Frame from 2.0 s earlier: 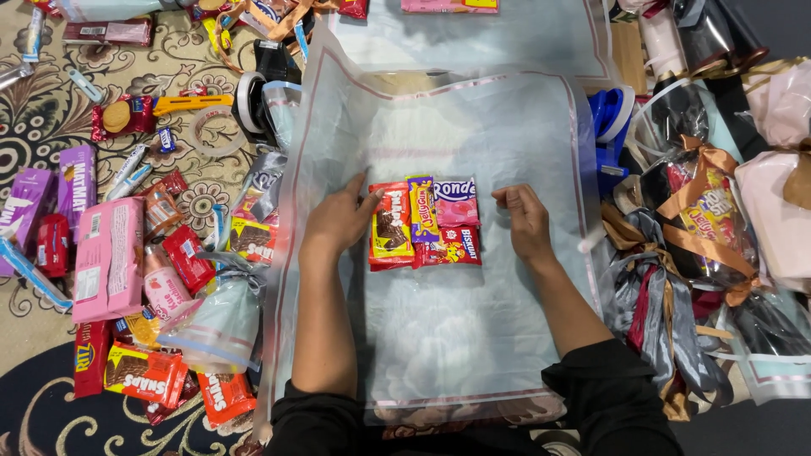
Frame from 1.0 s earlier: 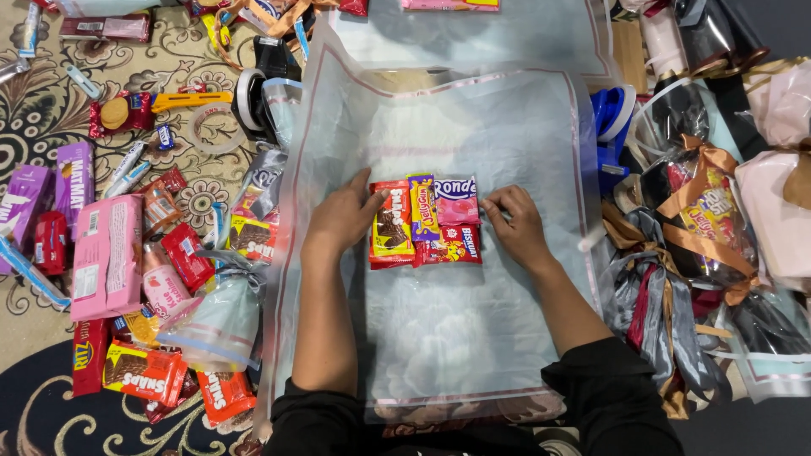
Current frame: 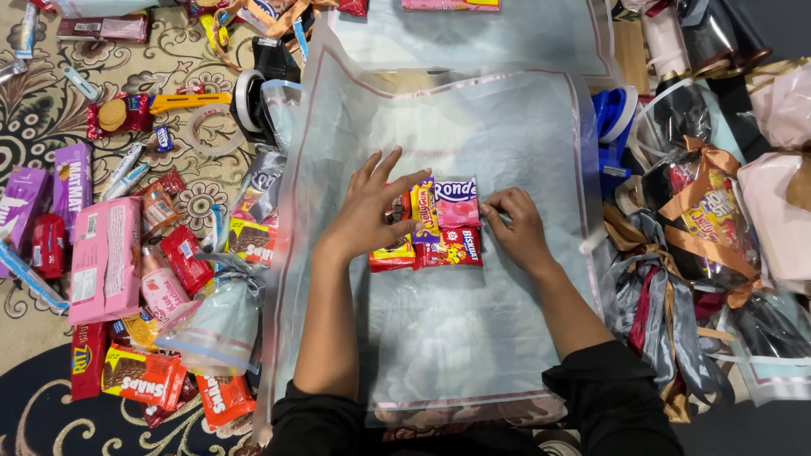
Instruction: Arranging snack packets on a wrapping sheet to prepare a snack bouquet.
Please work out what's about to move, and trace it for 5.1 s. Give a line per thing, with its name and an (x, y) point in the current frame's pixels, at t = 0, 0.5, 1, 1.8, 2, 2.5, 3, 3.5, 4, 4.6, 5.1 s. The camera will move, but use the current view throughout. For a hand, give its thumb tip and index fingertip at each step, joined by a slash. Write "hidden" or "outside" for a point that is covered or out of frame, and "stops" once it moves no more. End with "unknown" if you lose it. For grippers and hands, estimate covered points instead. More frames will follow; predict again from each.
left hand: (423, 224)/(428, 173) (445, 245)/(441, 186) (445, 247)/(437, 177) (402, 183)/(395, 157) (402, 188)/(398, 160) (394, 183)/(398, 161) (420, 193)/(425, 175) (371, 167)/(379, 146) (181, 237)/(182, 215) (171, 225)/(173, 211) (186, 188)/(175, 174)
right hand: (481, 206)/(486, 210) (450, 251)/(444, 217) (452, 251)/(443, 217) (498, 209)/(482, 206) (529, 189)/(510, 194) (516, 192)/(508, 201) (497, 203)/(497, 210) (495, 202)/(495, 211) (490, 202)/(491, 212) stops

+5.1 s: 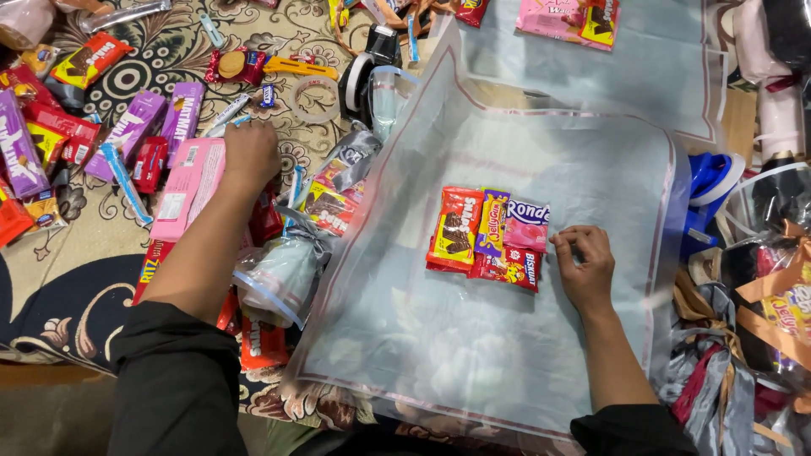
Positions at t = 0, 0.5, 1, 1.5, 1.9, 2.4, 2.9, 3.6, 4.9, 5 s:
purple and yellow JellyGum packet: (492, 223) (492, 223) (492, 223) (492, 223) (494, 223) (449, 187) (448, 191) (451, 196) (463, 198) (463, 197)
red JellyGum packet: (270, 133) (283, 126) (429, 183) (533, 240) (542, 236) (545, 219) (511, 223) (512, 220) (534, 214) (534, 214)
left hand: (272, 148)/(267, 133) (256, 110)/(271, 86) (427, 161)/(434, 127) (496, 198)/(501, 188) (493, 198)/(487, 187) (452, 147)/(459, 154) (445, 153)/(447, 160) (447, 155)/(451, 163) (460, 160)/(466, 168) (460, 160)/(467, 168)
right hand: (558, 234)/(555, 244) (554, 240)/(558, 242) (570, 235)/(564, 239) (551, 244)/(556, 237) (563, 240)/(570, 228) (563, 243)/(559, 231) (503, 259)/(506, 234) (496, 255)/(495, 242) (502, 257)/(505, 226) (495, 261)/(499, 229)

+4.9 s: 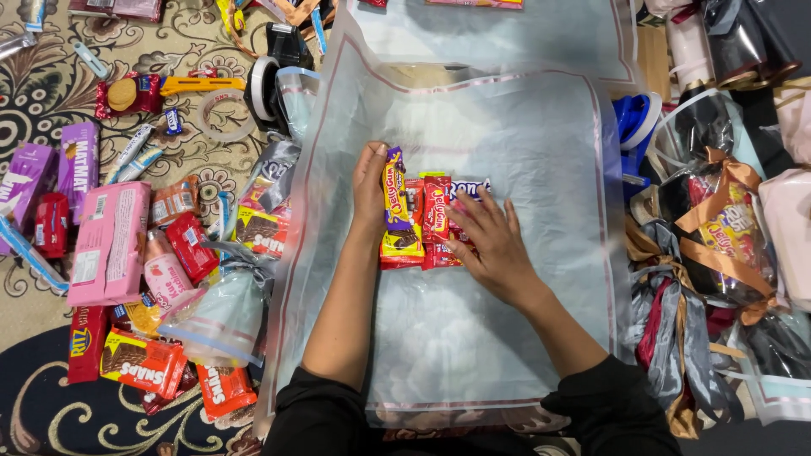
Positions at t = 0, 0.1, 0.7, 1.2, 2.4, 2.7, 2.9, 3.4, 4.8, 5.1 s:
purple and yellow JellyGum packet: (395, 190) (395, 189) (399, 190) (400, 188) (458, 229) (462, 222) (473, 225) (486, 216) (457, 229) (458, 228)
left hand: (384, 151)/(394, 157) (384, 151)/(394, 157) (388, 150)/(396, 157) (387, 149)/(394, 157) (424, 234)/(414, 232) (429, 221)/(426, 222) (445, 215)/(447, 215) (471, 231)/(475, 211) (431, 231)/(427, 215) (409, 202)/(393, 194)
right hand: (449, 240)/(446, 208) (444, 246)/(442, 212) (443, 244)/(434, 219) (460, 236)/(450, 215) (481, 223)/(497, 213) (486, 223)/(495, 207) (487, 227)/(486, 229) (495, 223)/(503, 213) (486, 226)/(496, 220) (495, 214)/(503, 207)

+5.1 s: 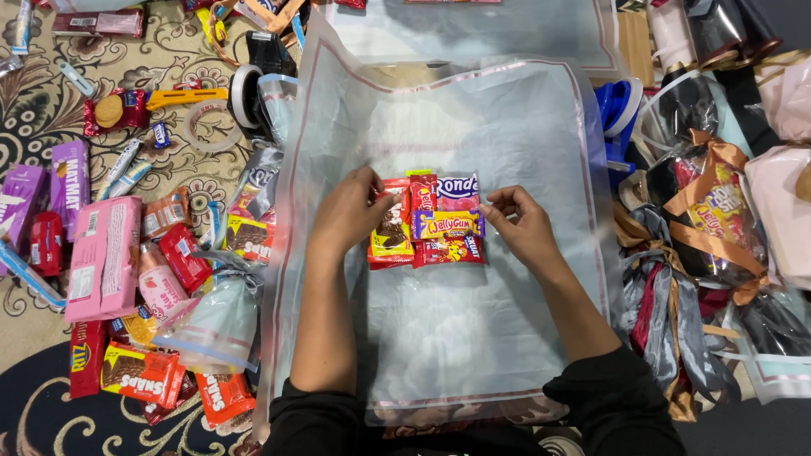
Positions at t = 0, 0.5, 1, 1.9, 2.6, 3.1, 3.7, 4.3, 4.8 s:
left hand: (396, 201)/(380, 194) (391, 229)/(372, 204) (389, 224)/(371, 196) (427, 218)/(418, 173) (423, 219)/(413, 170) (405, 199)/(381, 179) (400, 190)/(378, 168) (427, 187)/(426, 172) (427, 188)/(424, 168)
right hand: (483, 208)/(491, 200) (460, 225)/(454, 211) (458, 227)/(451, 212) (468, 216)/(463, 208) (470, 212)/(471, 195) (468, 215)/(474, 193) (467, 222)/(478, 191) (432, 263)/(431, 237) (432, 266)/(430, 239)

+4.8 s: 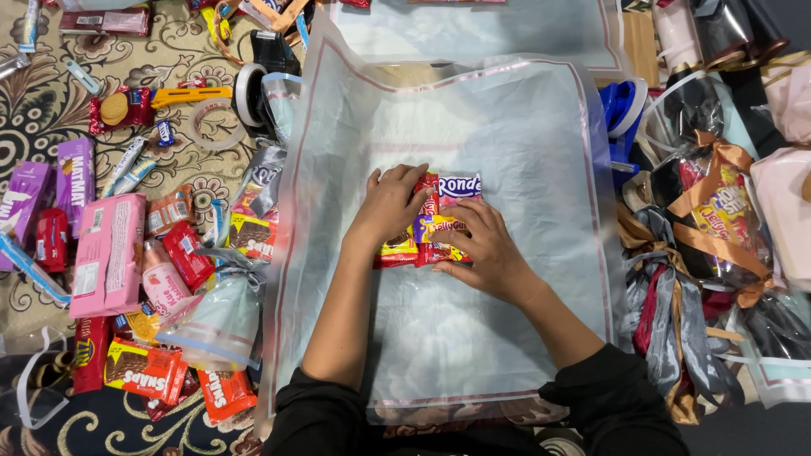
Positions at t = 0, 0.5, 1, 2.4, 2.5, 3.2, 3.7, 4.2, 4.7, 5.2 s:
left hand: (429, 188)/(427, 168) (427, 185)/(421, 168) (412, 185)/(410, 177) (428, 221)/(424, 177) (429, 222)/(425, 177) (430, 222)/(424, 174) (390, 221)/(383, 173) (396, 221)/(386, 177) (387, 198)/(375, 183) (381, 189)/(372, 171)
right hand: (434, 266)/(432, 239) (435, 265)/(432, 237) (428, 270)/(427, 242) (477, 219)/(486, 211) (480, 216)/(490, 206) (472, 217)/(474, 193) (445, 243)/(443, 215) (442, 250)/(441, 224) (453, 238)/(457, 230) (557, 170)/(552, 177)

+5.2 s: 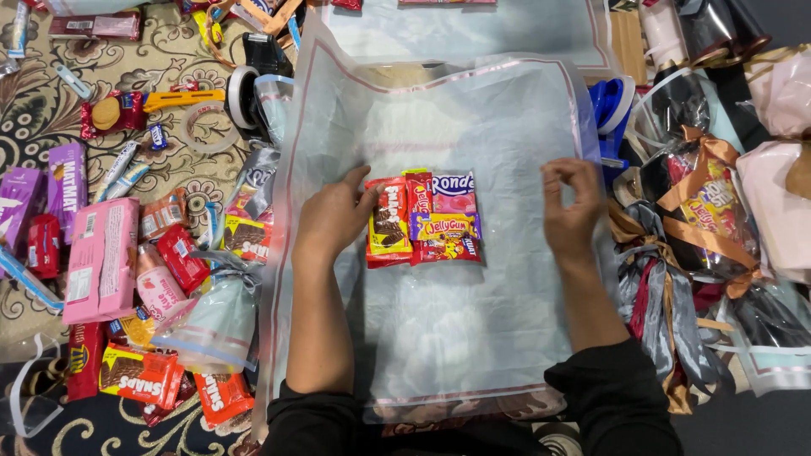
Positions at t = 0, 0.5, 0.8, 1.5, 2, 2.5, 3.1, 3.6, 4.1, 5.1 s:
strip of clear tape: hidden hidden (624, 137) (597, 212) (592, 219) (589, 227) (546, 215) (442, 214) (449, 198) (432, 220)
left hand: (375, 187)/(366, 171) (458, 217)/(467, 194) (554, 275)/(559, 270) (593, 170)/(605, 172) (604, 158)/(609, 171) (601, 173)/(602, 182) (525, 183)/(546, 154) (383, 203)/(392, 169) (442, 265)/(405, 176) (382, 191)/(389, 156)
right hand: (549, 166)/(544, 173) (616, 143)/(613, 152) (632, 143)/(628, 155) (606, 236)/(599, 250) (591, 258)/(584, 271) (581, 260)/(577, 272) (560, 260)/(555, 258) (498, 216)/(497, 224) (498, 204)/(495, 207) (482, 239)/(482, 225)

